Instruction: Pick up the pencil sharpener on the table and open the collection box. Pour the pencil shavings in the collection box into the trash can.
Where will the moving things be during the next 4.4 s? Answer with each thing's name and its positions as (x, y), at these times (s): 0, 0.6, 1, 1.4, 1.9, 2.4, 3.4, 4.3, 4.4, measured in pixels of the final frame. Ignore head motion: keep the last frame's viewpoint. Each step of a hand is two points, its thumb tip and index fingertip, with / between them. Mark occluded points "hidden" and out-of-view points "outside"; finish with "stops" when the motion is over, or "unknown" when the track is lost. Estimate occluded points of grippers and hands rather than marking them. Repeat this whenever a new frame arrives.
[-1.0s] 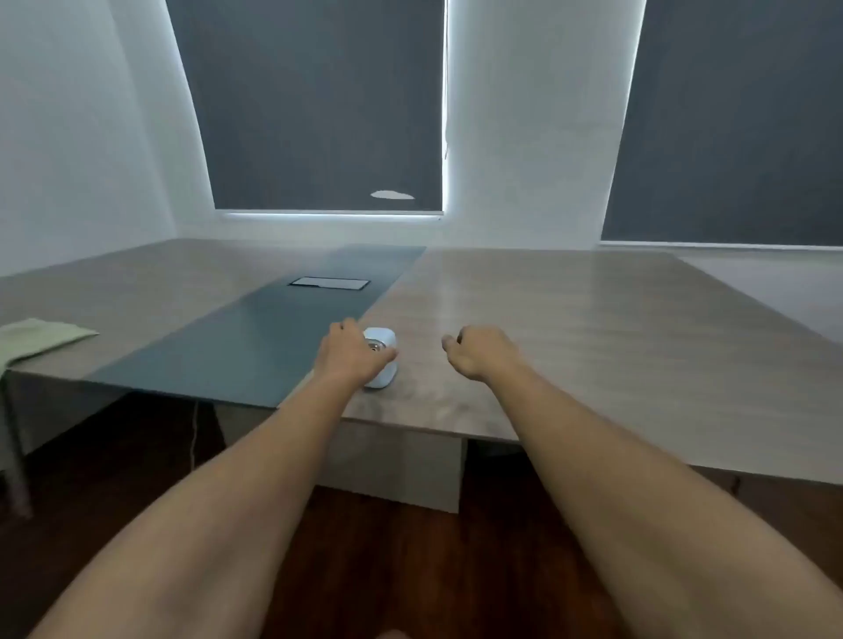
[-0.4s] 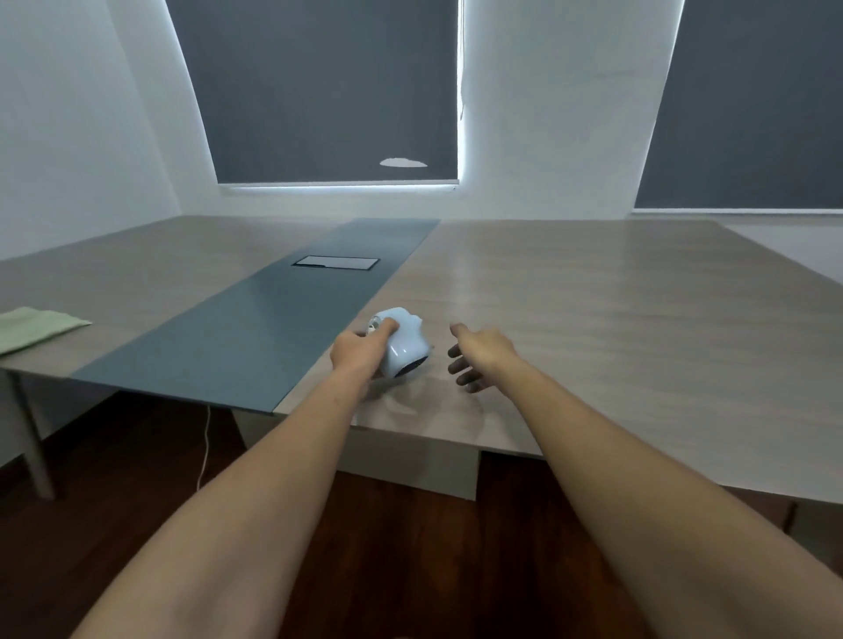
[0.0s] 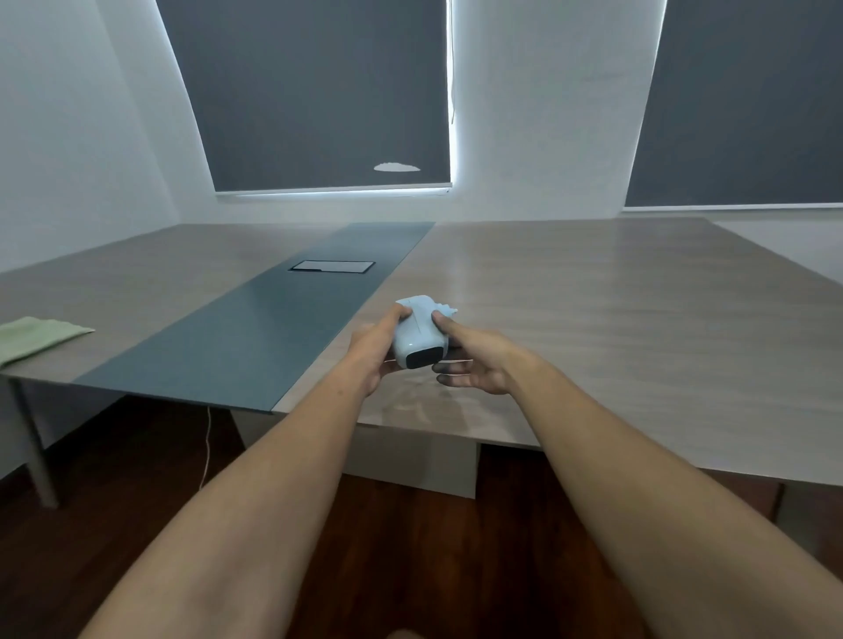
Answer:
light blue pencil sharpener: (420, 333) (436, 334) (456, 348) stops
translucent blue shavings collection box: hidden (488, 341) (528, 347) (575, 343) (831, 399) outside outside outside outside
left hand: (412, 312)/(413, 319) (433, 320)/(423, 319) (468, 347)/(439, 325) (487, 329)/(449, 310) (737, 366)/(686, 346) outside outside outside outside
right hand: (432, 316)/(430, 347) (499, 326)/(500, 338) (539, 344)/(544, 342) (587, 337)/(594, 337) outside outside outside outside outside

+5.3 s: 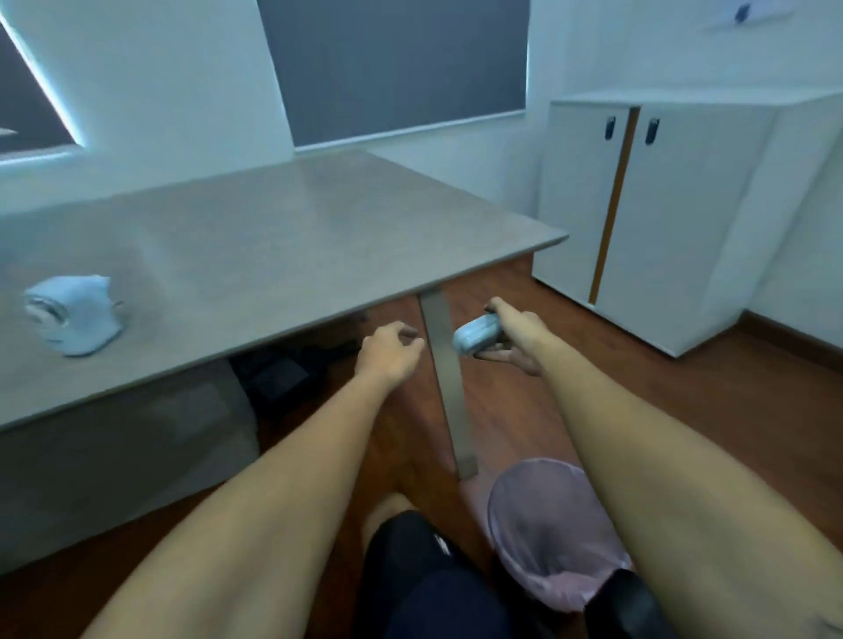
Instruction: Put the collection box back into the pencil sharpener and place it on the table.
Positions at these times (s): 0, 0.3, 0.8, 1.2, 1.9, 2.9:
light blue pencil sharpener: (74, 315) (74, 315) (82, 304) (94, 315) (95, 304) (22, 324)
translucent blue shavings collection box: (477, 333) (368, 278) (179, 278) (143, 288) (130, 285) hidden
left hand: (421, 340)/(419, 337) (295, 286)/(297, 281) (59, 292)/(2, 281) (77, 297)/(21, 300) (18, 266)/(44, 292) outside
right hand: (482, 311)/(486, 324) (367, 249)/(376, 264) (167, 246)/(188, 257) (140, 264)/(150, 275) (124, 257)/(147, 274) (95, 271)/(123, 287)

